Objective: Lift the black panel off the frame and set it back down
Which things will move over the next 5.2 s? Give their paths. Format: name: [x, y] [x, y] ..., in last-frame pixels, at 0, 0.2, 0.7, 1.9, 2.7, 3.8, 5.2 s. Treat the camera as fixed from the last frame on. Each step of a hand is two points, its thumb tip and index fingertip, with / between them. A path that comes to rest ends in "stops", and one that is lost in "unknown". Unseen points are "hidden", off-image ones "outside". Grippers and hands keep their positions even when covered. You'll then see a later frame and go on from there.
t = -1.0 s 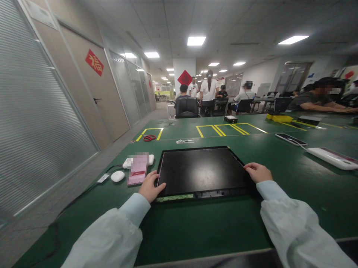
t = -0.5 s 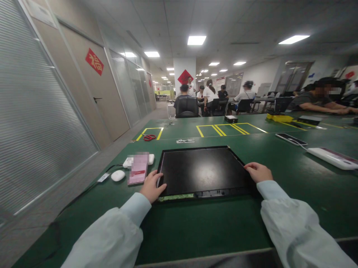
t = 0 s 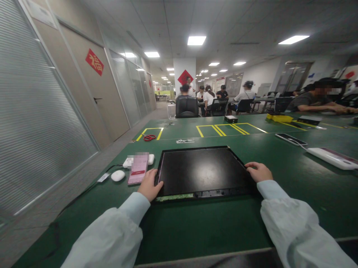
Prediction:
thin black rectangular panel: [200, 169] [200, 169] [200, 169] [200, 166] [201, 164] [201, 164] [202, 158]
left hand: [161, 181]/[159, 171] [159, 180]/[158, 173] [156, 181]/[159, 176] [160, 172]/[154, 166] [163, 171]/[164, 165] [165, 175]/[165, 165] [164, 174]/[162, 159]

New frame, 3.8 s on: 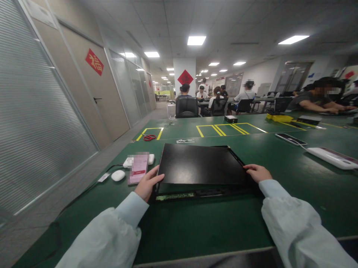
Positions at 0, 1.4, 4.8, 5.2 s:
thin black rectangular panel: [201, 164] [203, 158] [260, 151] [256, 148]
left hand: [165, 175]/[165, 165] [164, 174]/[162, 158] [168, 185]/[170, 176] [168, 183]/[169, 174]
right hand: [248, 171]/[243, 168] [247, 166]/[244, 165] [261, 163]/[272, 163] [263, 160]/[275, 160]

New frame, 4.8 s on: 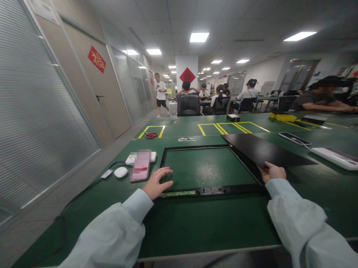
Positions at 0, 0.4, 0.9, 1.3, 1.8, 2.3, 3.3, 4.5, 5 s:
thin black rectangular panel: [263, 150] [259, 147] [234, 144] [214, 154] [203, 158] [200, 159] [203, 164] stops
left hand: [171, 182]/[172, 173] [170, 180]/[172, 171] [164, 166]/[161, 160] [158, 164]/[163, 161] [157, 167]/[159, 156] [156, 169]/[158, 157] [165, 175]/[167, 162] [170, 177]/[167, 164] [169, 175]/[167, 164]
right hand: [264, 162]/[275, 162] [266, 159]/[278, 159] [266, 160]/[270, 155] [264, 161]/[262, 154] [250, 164]/[247, 158] [252, 163]/[252, 156] unknown

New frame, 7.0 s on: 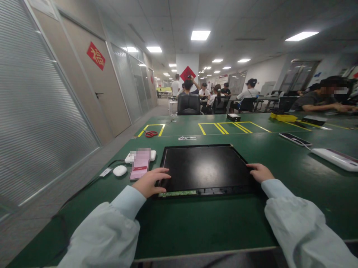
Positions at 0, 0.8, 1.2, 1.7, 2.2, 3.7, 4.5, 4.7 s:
thin black rectangular panel: [204, 167] [204, 167] [204, 167] [204, 167] [202, 164] [203, 161] [204, 157] [205, 155]
left hand: [163, 191]/[171, 179] [164, 189]/[171, 178] [167, 182]/[167, 171] [158, 180]/[166, 172] [161, 172]/[161, 165] [166, 169]/[165, 163] [168, 171]/[167, 158] [168, 171]/[166, 158]
right hand: [252, 172]/[244, 166] [253, 173]/[243, 166] [251, 172]/[244, 166] [250, 171]/[244, 167] [252, 172]/[245, 167] [251, 171]/[244, 167] [248, 166]/[245, 164] [247, 165]/[245, 164]

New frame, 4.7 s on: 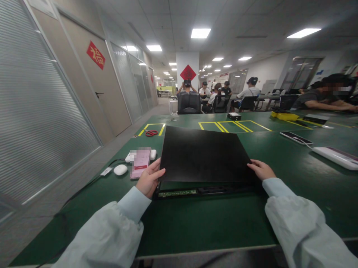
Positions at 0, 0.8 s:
right hand: [247, 164]/[246, 163] [256, 161]/[247, 157]

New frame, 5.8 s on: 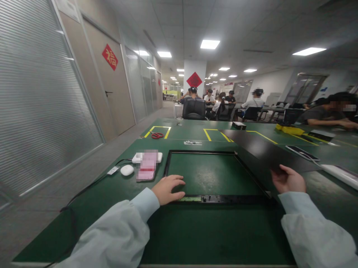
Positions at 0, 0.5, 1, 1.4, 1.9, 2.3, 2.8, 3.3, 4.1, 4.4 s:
thin black rectangular panel: hidden [214, 159] [211, 159] [207, 159] [208, 165] [207, 168] stops
left hand: [184, 195]/[186, 185] [178, 175]/[177, 166] [163, 161]/[165, 155] [163, 164]/[164, 155] [169, 171]/[169, 163] [169, 173]/[170, 165] [171, 174]/[171, 166] stops

